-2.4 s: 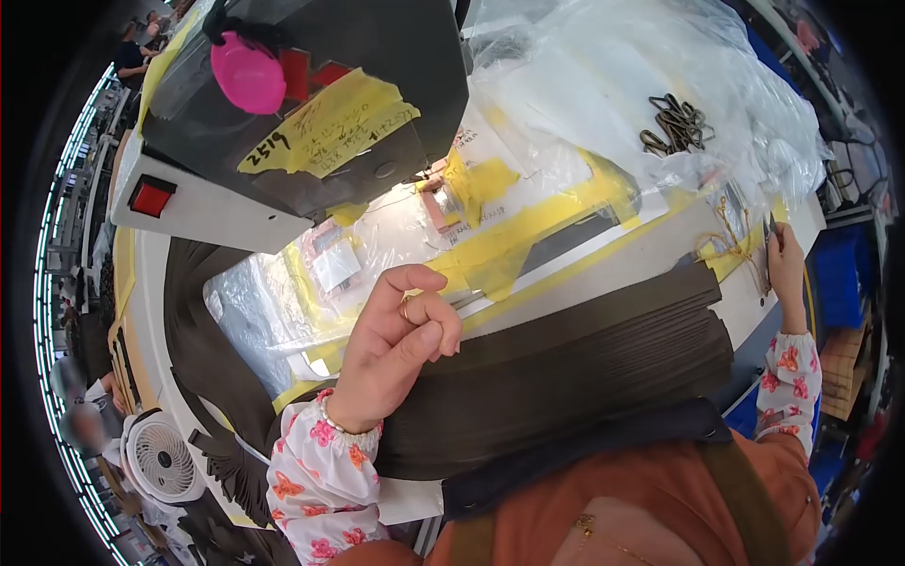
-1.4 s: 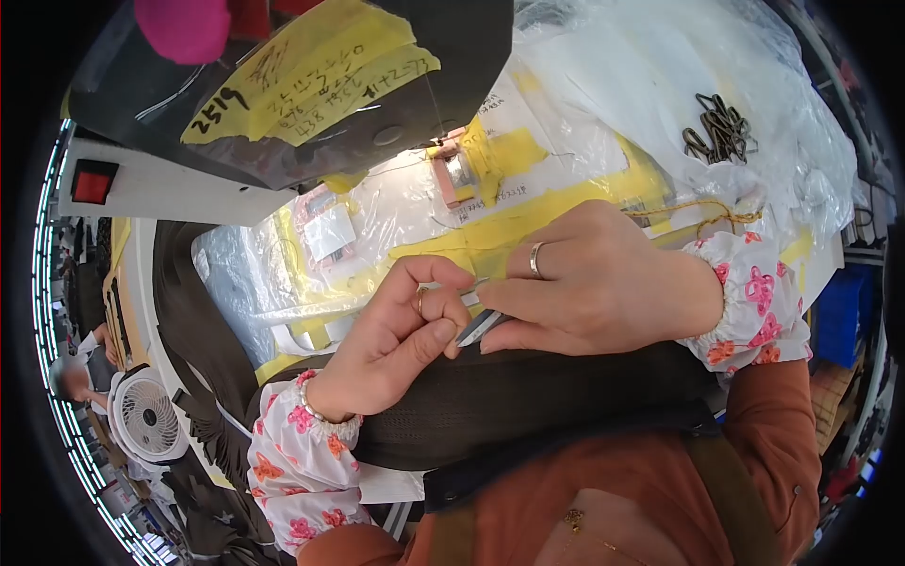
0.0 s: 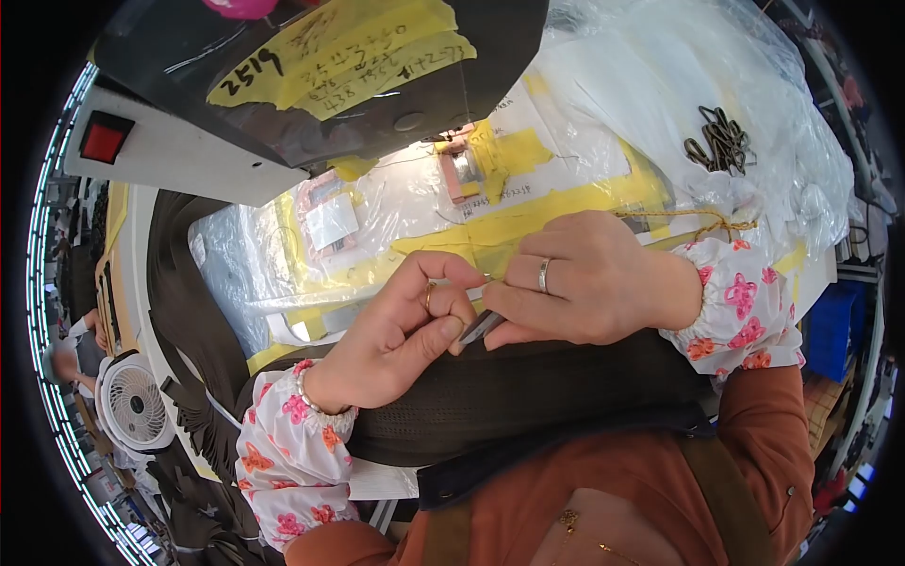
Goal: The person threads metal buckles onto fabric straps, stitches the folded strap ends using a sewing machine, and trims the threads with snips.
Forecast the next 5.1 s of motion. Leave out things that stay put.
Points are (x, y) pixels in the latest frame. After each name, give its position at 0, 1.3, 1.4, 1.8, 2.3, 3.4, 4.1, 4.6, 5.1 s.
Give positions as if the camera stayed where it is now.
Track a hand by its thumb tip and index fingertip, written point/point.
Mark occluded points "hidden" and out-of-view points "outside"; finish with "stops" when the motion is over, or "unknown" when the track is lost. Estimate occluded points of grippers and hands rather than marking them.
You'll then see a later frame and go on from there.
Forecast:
metal thread snips: (482, 325) (486, 328) (485, 325) (485, 325) (484, 327) (483, 329) (501, 300) (520, 278) (512, 278)
left hand: (459, 327)/(475, 276) (457, 332)/(476, 280) (457, 332)/(475, 281) (459, 330)/(475, 278) (461, 332)/(475, 278) (469, 330)/(476, 274) (450, 316)/(454, 260) (361, 317)/(350, 235) (401, 321)/(362, 248)
right hand: (505, 336)/(506, 294) (498, 339)/(503, 297) (497, 340)/(507, 297) (501, 340)/(519, 299) (499, 342)/(510, 301) (496, 345)/(505, 302) (497, 327)/(501, 281) (488, 329)/(487, 273) (497, 323)/(491, 270)

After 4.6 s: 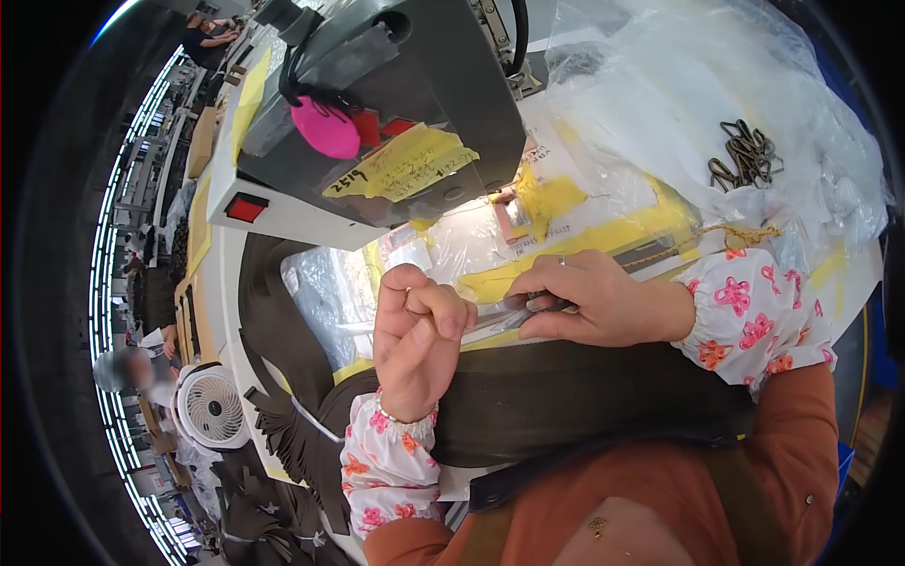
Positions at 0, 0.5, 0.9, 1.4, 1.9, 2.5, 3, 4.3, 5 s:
metal thread snips: (544, 301) (539, 302) (530, 306) (514, 315) (514, 313) (515, 308) (529, 257) (508, 296) (512, 296)
left hand: (423, 326)/(417, 273) (450, 329)/(426, 281) (456, 340)/(431, 273) (472, 338)/(432, 274) (481, 347)/(443, 274) (477, 327)/(440, 270) (480, 329)/(449, 270) (472, 320)/(443, 265) (474, 328)/(447, 270)
right hand: (521, 341)/(519, 299) (529, 337)/(522, 296) (526, 338)/(517, 296) (523, 345)/(498, 290) (522, 343)/(498, 287) (523, 337)/(497, 286) (532, 295)/(512, 237) (535, 320)/(509, 273) (526, 327)/(510, 277)

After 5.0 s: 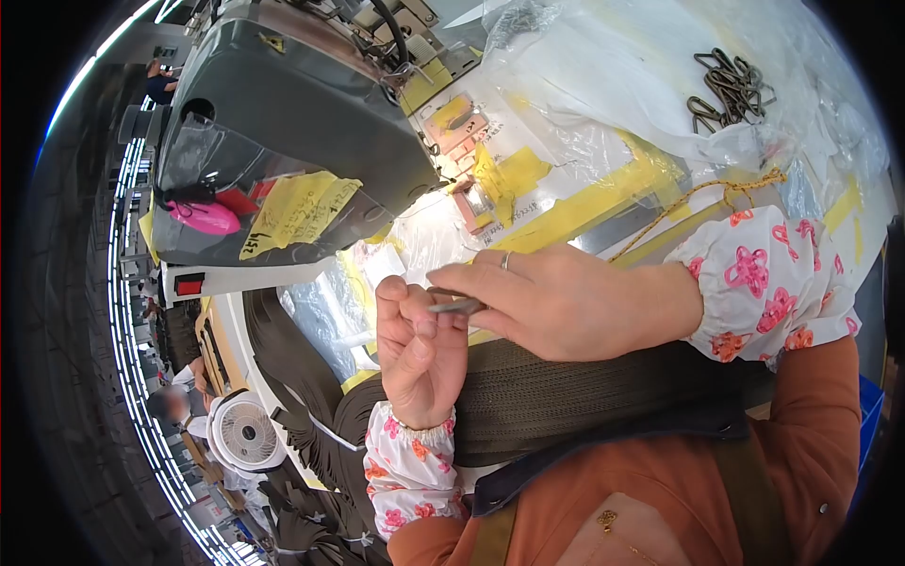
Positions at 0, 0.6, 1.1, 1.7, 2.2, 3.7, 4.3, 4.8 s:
metal thread snips: (460, 303) (488, 341) (488, 343) (492, 332) (482, 342) (496, 316) (502, 317) (504, 317)
left hand: (423, 344)/(392, 286) (432, 345)/(408, 280) (443, 342)/(413, 281) (442, 338)/(412, 278) (465, 342)/(431, 274) (453, 337)/(401, 319) (459, 351)/(393, 300) (409, 329)/(397, 289)
right hand: (482, 333)/(452, 285) (494, 339)/(451, 321) (501, 325)/(455, 316) (498, 338)/(465, 316) (490, 339)/(473, 316) (497, 356)/(486, 295) (494, 323)/(486, 291) (498, 320)/(482, 293)

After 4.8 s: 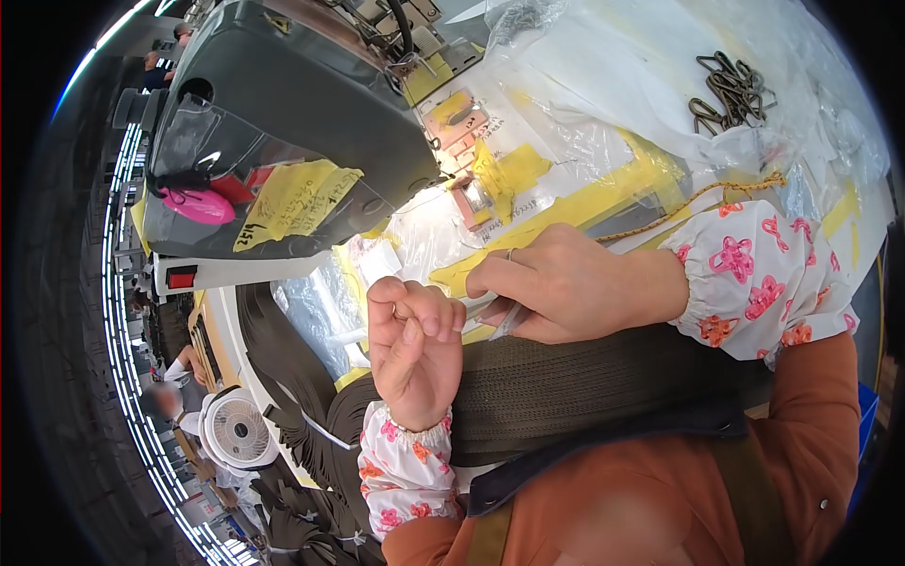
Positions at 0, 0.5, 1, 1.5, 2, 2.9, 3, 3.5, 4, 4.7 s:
metal thread snips: (503, 314) (511, 312) (519, 309) (519, 310) (522, 309) (529, 305) (646, 282) (822, 187) stops
left hand: (408, 325)/(395, 284) (418, 327)/(399, 281) (440, 323)/(425, 285) (456, 330)/(433, 293) (467, 331)/(419, 297) (448, 323)/(425, 291) (402, 306)/(384, 276) (260, 272)/(245, 246) (433, 367)/(430, 352) (433, 378)/(434, 362)

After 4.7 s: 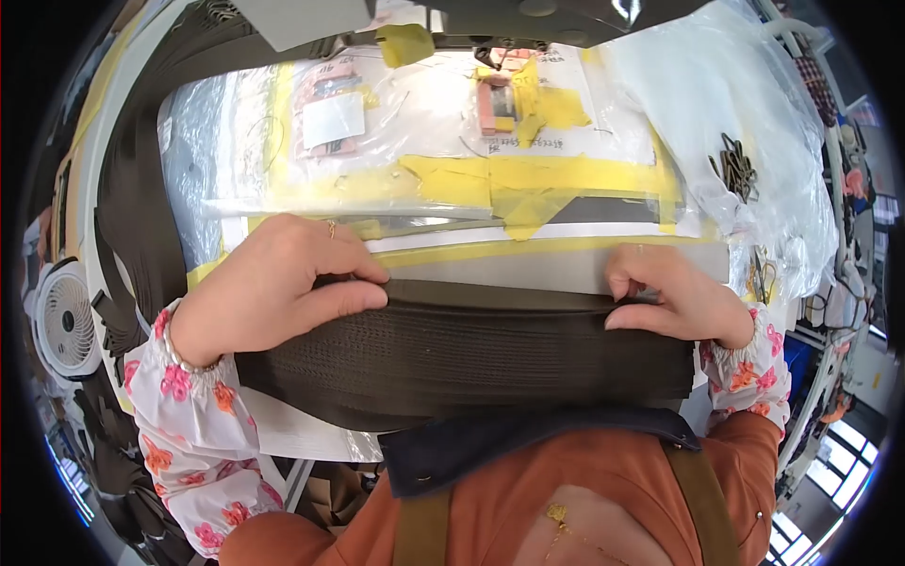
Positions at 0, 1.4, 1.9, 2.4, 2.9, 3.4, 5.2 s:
dark olive webbing strap: (495, 296) (494, 168) (494, 170) (495, 170) (496, 169) (469, 200) hidden
left hand: (369, 298)/(371, 276) (418, 199)/(404, 165) (418, 198)/(400, 167) (421, 200)/(403, 165) (422, 195)/(405, 163) (418, 204)/(399, 175) unknown
right hand: (614, 320)/(628, 296) (492, 383)/(446, 349) (481, 386)/(440, 355) (465, 381)/(435, 350) (436, 361)/(435, 353) (629, 215)/(633, 215) unknown

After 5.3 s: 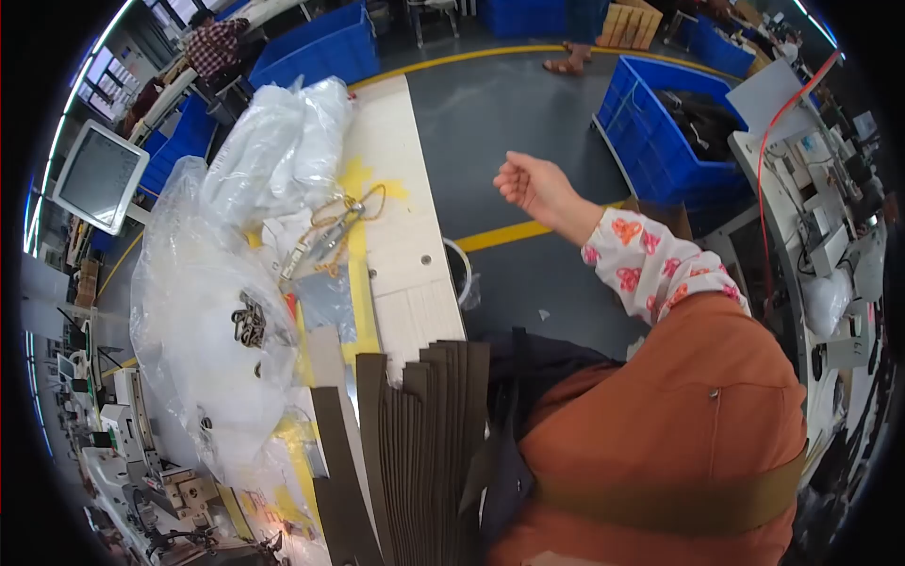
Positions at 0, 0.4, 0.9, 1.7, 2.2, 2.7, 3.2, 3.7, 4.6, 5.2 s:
dark olive webbing strap: hidden (344, 512) (335, 472) outside outside (290, 530) (322, 555) (330, 557) (332, 559) (328, 549)
bronze metal buckle: hidden hidden hidden (214, 440) (247, 487) (281, 525) (314, 555) (312, 547) (313, 545) hidden

